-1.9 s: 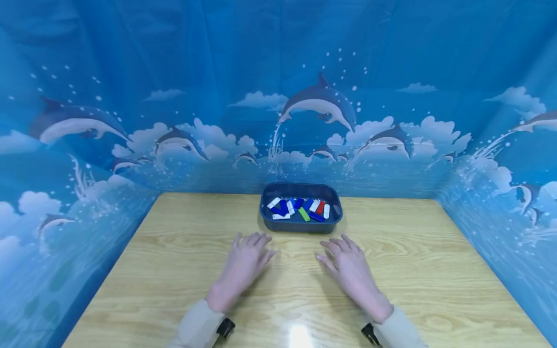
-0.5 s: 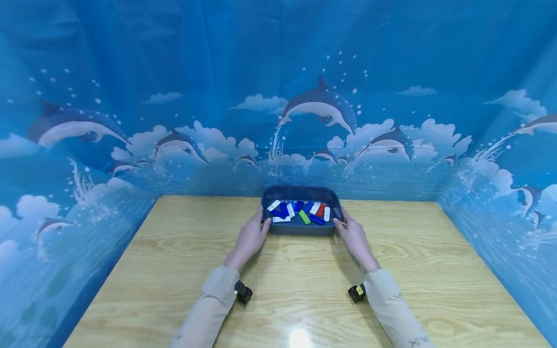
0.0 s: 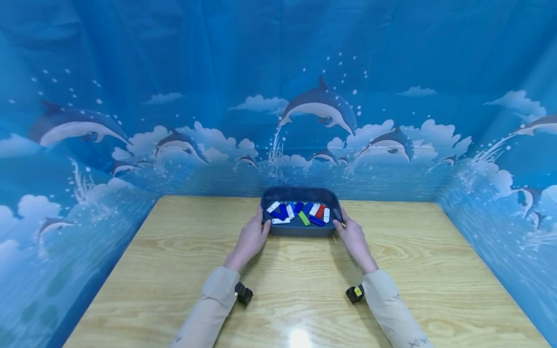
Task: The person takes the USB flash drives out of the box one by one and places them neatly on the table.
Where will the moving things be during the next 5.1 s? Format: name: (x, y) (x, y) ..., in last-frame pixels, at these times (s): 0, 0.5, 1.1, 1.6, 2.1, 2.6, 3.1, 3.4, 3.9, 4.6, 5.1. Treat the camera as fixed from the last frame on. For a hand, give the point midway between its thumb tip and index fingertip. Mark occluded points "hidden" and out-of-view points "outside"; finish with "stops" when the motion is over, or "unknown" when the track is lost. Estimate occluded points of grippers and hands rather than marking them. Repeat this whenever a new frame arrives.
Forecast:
dark blue plastic box: (301, 212) (300, 215) (299, 220) (299, 223) (298, 227) (298, 229) (297, 232) stops
left hand: (264, 213) (262, 217) (260, 223) (260, 227) (258, 230) (257, 233) (256, 236) (255, 239) stops
right hand: (339, 214) (339, 217) (339, 223) (340, 227) (340, 231) (339, 235) (340, 238) (340, 240) (341, 242) (340, 242) (321, 249)

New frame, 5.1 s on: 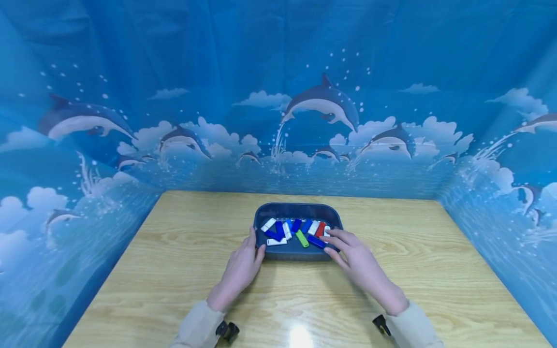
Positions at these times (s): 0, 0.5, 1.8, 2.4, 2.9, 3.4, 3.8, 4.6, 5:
blue USB flash drive: (273, 235) (273, 235) (273, 235) (273, 235) (282, 234) (281, 231) (278, 229) (243, 256) (239, 278)
left hand: (257, 237) (257, 237) (268, 221) (278, 233) (277, 236) (282, 233) (280, 224) (246, 251) (243, 272)

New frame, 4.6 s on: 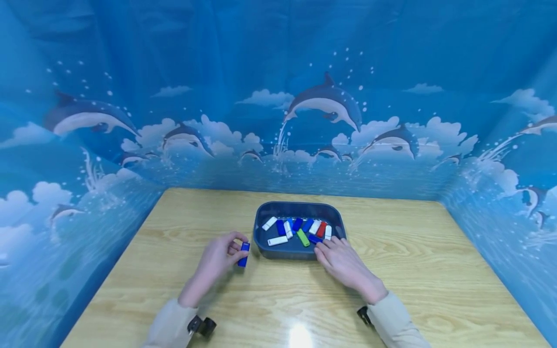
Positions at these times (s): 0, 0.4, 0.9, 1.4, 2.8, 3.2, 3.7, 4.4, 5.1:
blue USB flash drive: (244, 254) (240, 276) stops
white USB flash drive: (278, 241) (278, 241) (278, 241) (278, 241) (278, 241) (278, 241) (283, 238) (285, 236) (286, 229)
left hand: (247, 249) (244, 270) (242, 273) (240, 256) (282, 232) (283, 236) (279, 238) (281, 244) (285, 230)

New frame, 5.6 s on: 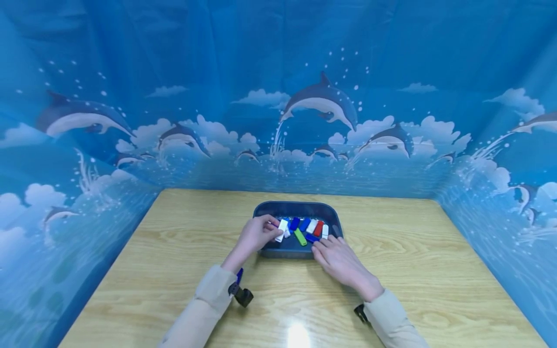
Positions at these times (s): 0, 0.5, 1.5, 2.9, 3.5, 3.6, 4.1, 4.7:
white USB flash drive: (281, 230) (275, 235) (251, 253) (244, 281) stops
left hand: (280, 230) (273, 233) (251, 248) (246, 276) (247, 243) (249, 239) (269, 221) (277, 222)

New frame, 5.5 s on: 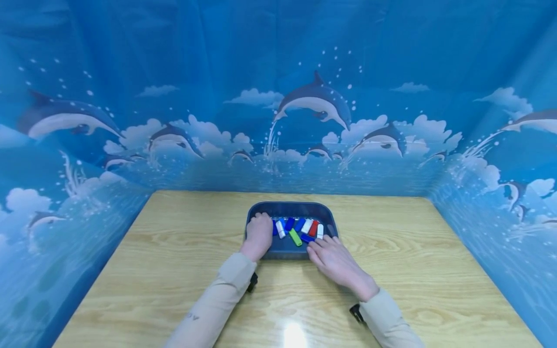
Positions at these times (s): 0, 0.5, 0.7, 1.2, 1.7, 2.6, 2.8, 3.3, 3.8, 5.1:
white USB flash drive: hidden hidden hidden (274, 221) (279, 227) (271, 238) (266, 245) (252, 267) (253, 275) (248, 282)
left hand: (264, 224) (265, 228) (265, 227) (271, 224) (280, 226) (271, 237) (266, 243) (253, 267) (255, 272) (244, 258)

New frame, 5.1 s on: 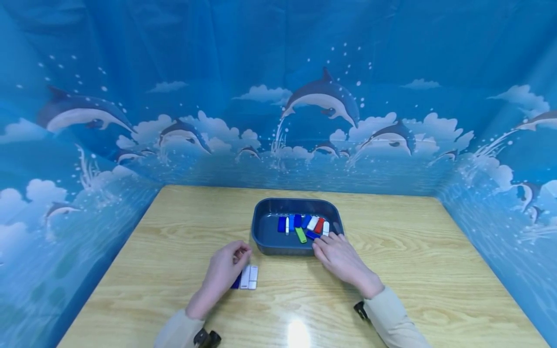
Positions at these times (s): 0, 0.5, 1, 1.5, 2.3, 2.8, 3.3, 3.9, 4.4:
white USB flash drive: (287, 225) (287, 225) (287, 225) (287, 225) (286, 222) (285, 220) (287, 223) (285, 224) (282, 236)
left hand: (250, 252) (263, 226) (279, 221) (283, 219) (283, 227) (281, 225) (285, 222) (284, 224) (281, 235)

